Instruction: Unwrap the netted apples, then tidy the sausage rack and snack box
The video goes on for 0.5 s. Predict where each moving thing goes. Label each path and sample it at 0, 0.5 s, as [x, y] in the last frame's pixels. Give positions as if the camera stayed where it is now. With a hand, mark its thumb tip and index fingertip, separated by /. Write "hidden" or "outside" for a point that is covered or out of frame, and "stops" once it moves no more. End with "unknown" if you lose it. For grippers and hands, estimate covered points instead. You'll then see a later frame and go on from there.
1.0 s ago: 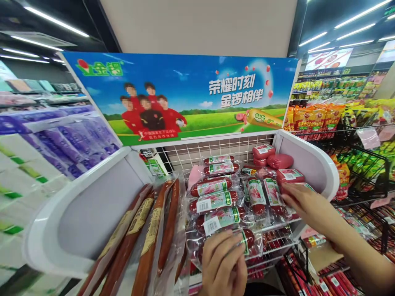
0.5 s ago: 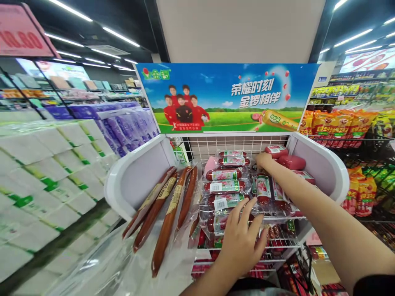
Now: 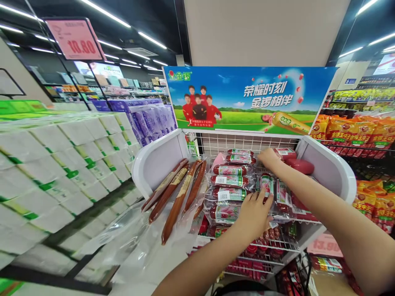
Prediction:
short red sausage in clear wrap: [274, 169] [283, 167]
left hand: [271, 218]/[272, 197] [267, 207]/[269, 188]

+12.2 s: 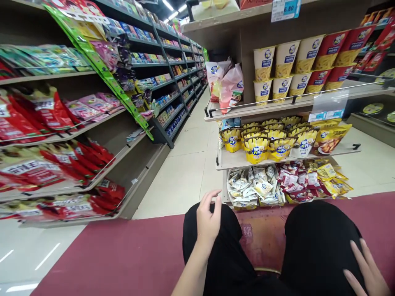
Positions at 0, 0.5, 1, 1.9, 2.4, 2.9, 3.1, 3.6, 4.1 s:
white and yellow box of snack packets: [241, 187] [241, 187] [241, 187] [240, 185] [241, 186] [237, 188] [235, 193] [257, 222] [273, 199]
left hand: [220, 196]/[224, 191] [258, 199]/[251, 199] [238, 190]/[237, 190] [234, 188]/[233, 187] [235, 188]/[235, 187] [229, 189]/[221, 196] [229, 190]/[229, 199] [243, 243]/[249, 236] [257, 242]/[264, 232]

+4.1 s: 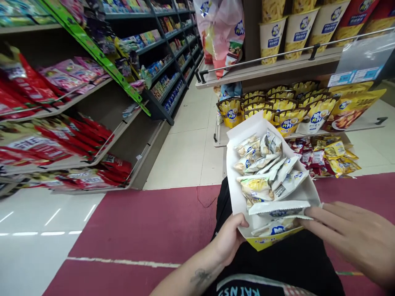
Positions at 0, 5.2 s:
white and yellow box of snack packets: [270, 181] [273, 210]
left hand: [247, 224]/[256, 213] [240, 174]/[249, 174]

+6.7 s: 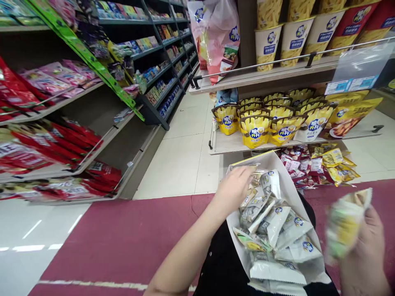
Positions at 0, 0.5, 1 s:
small white snack packet: [346, 224] [321, 203] hidden
left hand: [253, 183]/[260, 177] [242, 183]/[247, 175] [248, 180]/[245, 170]
right hand: [344, 205]/[345, 204] [311, 197]/[312, 199] unknown

